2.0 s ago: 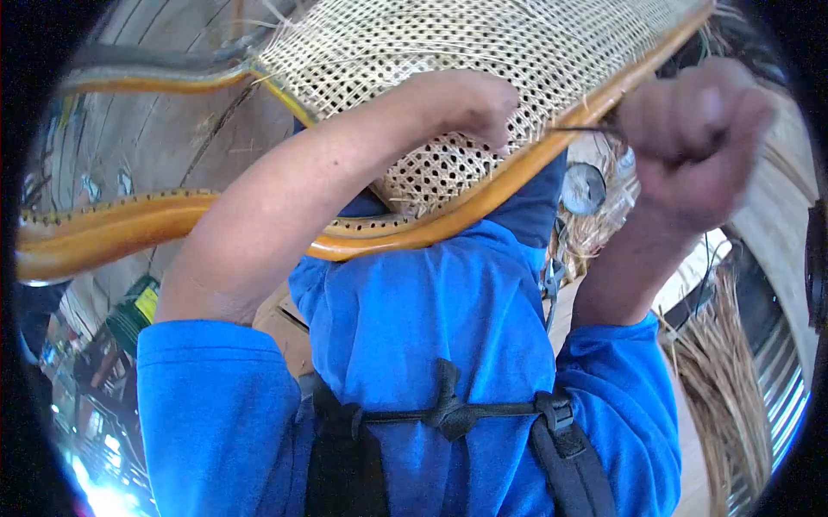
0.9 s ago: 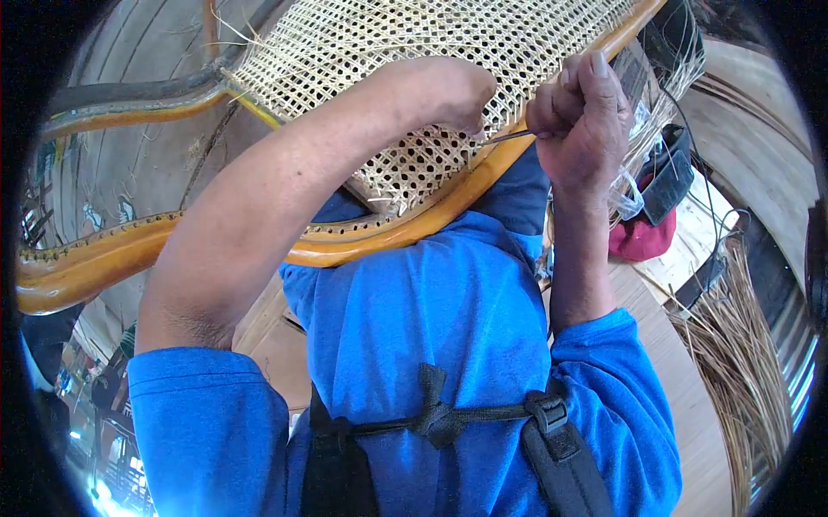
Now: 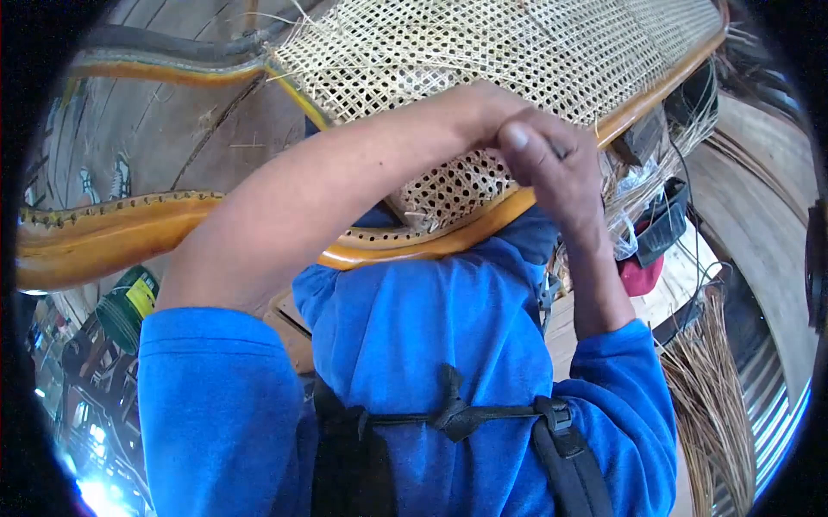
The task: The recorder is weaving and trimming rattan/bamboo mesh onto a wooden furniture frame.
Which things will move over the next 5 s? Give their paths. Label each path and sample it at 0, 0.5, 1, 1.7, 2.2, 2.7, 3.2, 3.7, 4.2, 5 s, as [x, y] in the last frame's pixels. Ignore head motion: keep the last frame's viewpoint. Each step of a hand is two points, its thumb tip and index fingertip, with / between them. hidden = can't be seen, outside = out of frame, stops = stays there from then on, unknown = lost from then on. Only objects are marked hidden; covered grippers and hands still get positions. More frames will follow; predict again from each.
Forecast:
thin metal awl: [556, 149] [575, 235] [526, 291] [528, 290] hidden hidden hidden hidden hidden hidden
small knife with dark handle: hidden hidden hidden [587, 274] [587, 274] [579, 283] [630, 318] [667, 359] [632, 252] [617, 251]
left hand: [552, 156]/[553, 158] [512, 165]/[488, 146] [507, 169]/[471, 139] [503, 214]/[487, 209] [498, 245]/[485, 233] [511, 240]/[496, 225] [557, 269]/[559, 246] [592, 303]/[620, 267] [567, 225]/[575, 208] [555, 173]/[561, 178]
right hand: [508, 136]/[500, 146] [576, 225]/[566, 239] [543, 280]/[543, 274] [549, 287]/[553, 285] [547, 259]/[558, 253] [556, 269]/[565, 265] [623, 301]/[624, 297] [658, 266]/[653, 261] [586, 213]/[585, 204] [567, 287]/[571, 281]

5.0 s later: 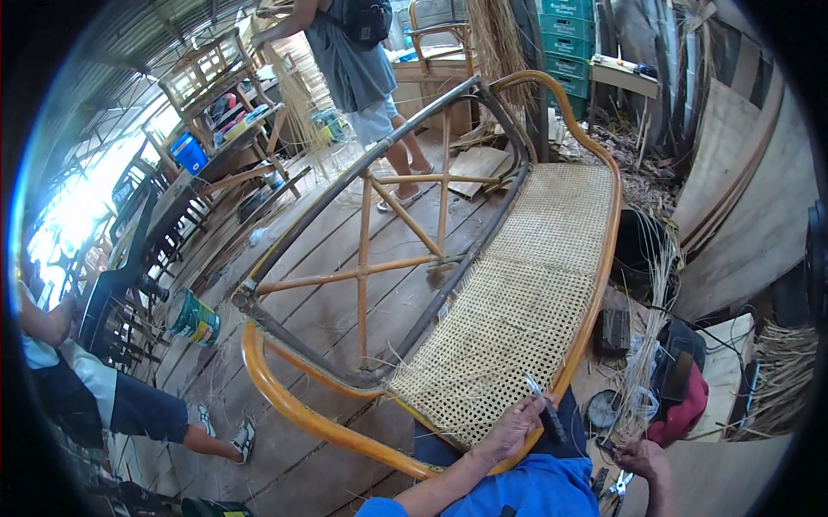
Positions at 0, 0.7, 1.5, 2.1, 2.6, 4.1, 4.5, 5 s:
small knife with dark handle: [546, 407] [341, 330] [328, 243] [331, 209] [339, 131] [313, 288] [312, 291] [307, 293]
left hand: [539, 400]/[552, 401] [355, 328]/[343, 315] [336, 253]/[320, 252] [333, 213]/[313, 167] [335, 142]/[330, 131] [312, 298]/[315, 295] [312, 299]/[313, 299] [305, 299]/[305, 302]
right hand: [619, 461]/[625, 457] [673, 368]/[676, 357] [572, 307]/[574, 297] [570, 307]/[572, 303] [575, 308]/[576, 304] stops

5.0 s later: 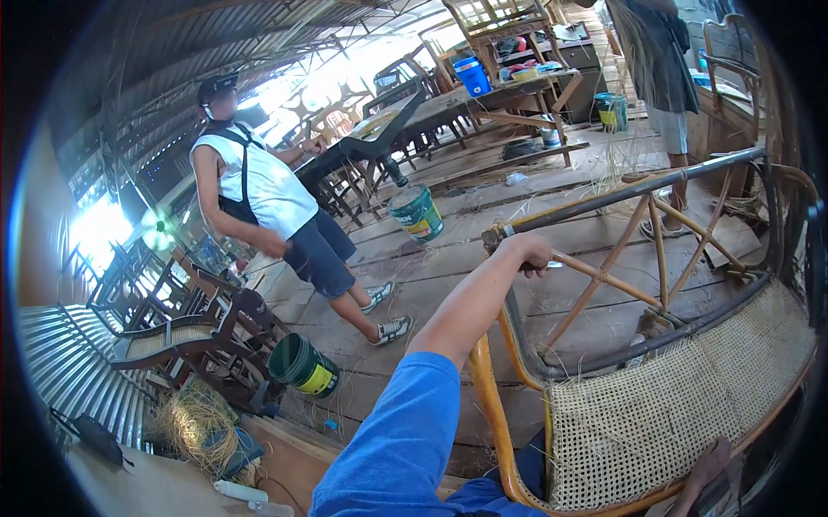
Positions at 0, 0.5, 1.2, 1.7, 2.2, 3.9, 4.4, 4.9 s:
small knife with dark handle: [549, 265] [549, 261] [551, 260] [554, 248] [555, 244] [544, 214] hidden hidden
left hand: [544, 270]/[542, 272] [552, 266]/[543, 271] [549, 266]/[543, 270] [562, 263]/[546, 260] [564, 258]/[540, 258] [548, 230]/[537, 231] [385, 183]/[392, 179] [373, 259]/[380, 256]

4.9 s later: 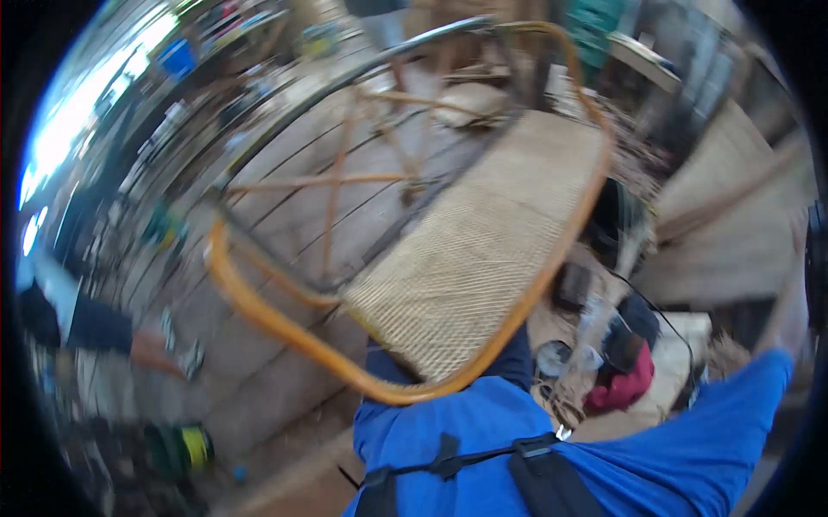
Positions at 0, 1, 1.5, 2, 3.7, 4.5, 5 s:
small knife with dark handle: hidden hidden hidden hidden [214, 467] [186, 501] hidden
left hand: [142, 278]/[146, 271] [241, 125]/[246, 121] [162, 127]/[168, 122] [104, 218]/[108, 211] [231, 452]/[197, 428] [191, 488]/[179, 458] [163, 466]/[147, 456]

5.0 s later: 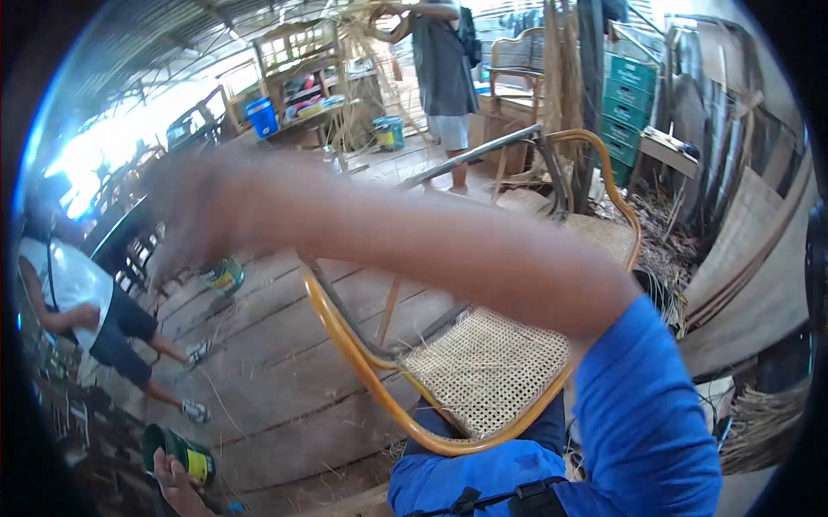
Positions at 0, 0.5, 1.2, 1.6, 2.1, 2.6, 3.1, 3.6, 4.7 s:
small knife with dark handle: hidden hidden hidden hidden hidden hidden [400, 209] [365, 210] hidden
left hand: [176, 460]/[158, 446] [306, 329]/[286, 304] [341, 327]/[309, 299] [342, 329]/[323, 319] [341, 316]/[341, 325] [325, 336]/[308, 346] [432, 181]/[427, 170] [374, 165]/[380, 180] [332, 194]/[333, 205]
right hand: [178, 270]/[152, 202] [602, 78]/[623, 61] [552, 106]/[565, 89] [575, 292]/[586, 283] [589, 312]/[593, 308] [577, 303]/[583, 296] [429, 163]/[429, 166] [454, 162]/[448, 176] [553, 324]/[558, 320]

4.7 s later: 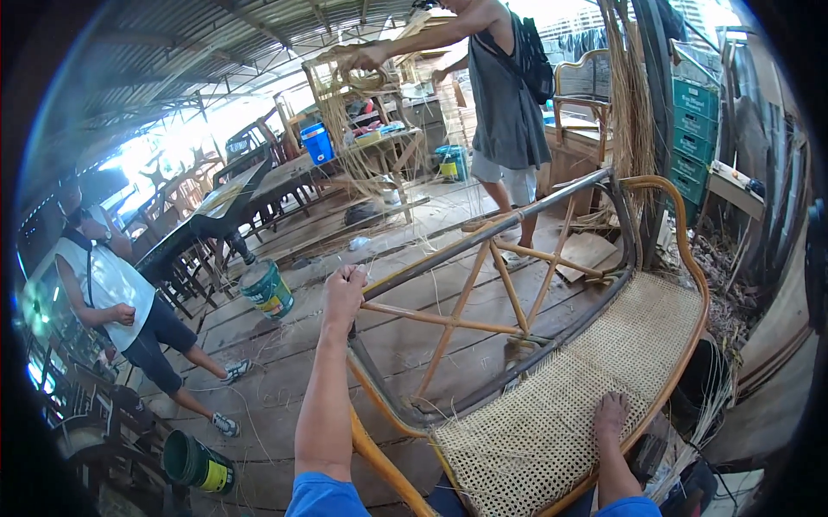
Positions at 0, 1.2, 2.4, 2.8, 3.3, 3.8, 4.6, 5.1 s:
left hand: [362, 266]/[364, 277] [371, 271]/[370, 285] [373, 276]/[371, 288] [373, 274]/[371, 286] [377, 275]/[375, 286] [378, 276]/[375, 287] [385, 279]/[382, 289] [384, 279]/[381, 290]
right hand: [600, 404]/[606, 400] [602, 404]/[606, 401] [602, 404]/[607, 398] [642, 329]/[655, 321] [718, 357]/[688, 308] [712, 413]/[702, 401] [615, 401]/[614, 401] [602, 412]/[604, 409]

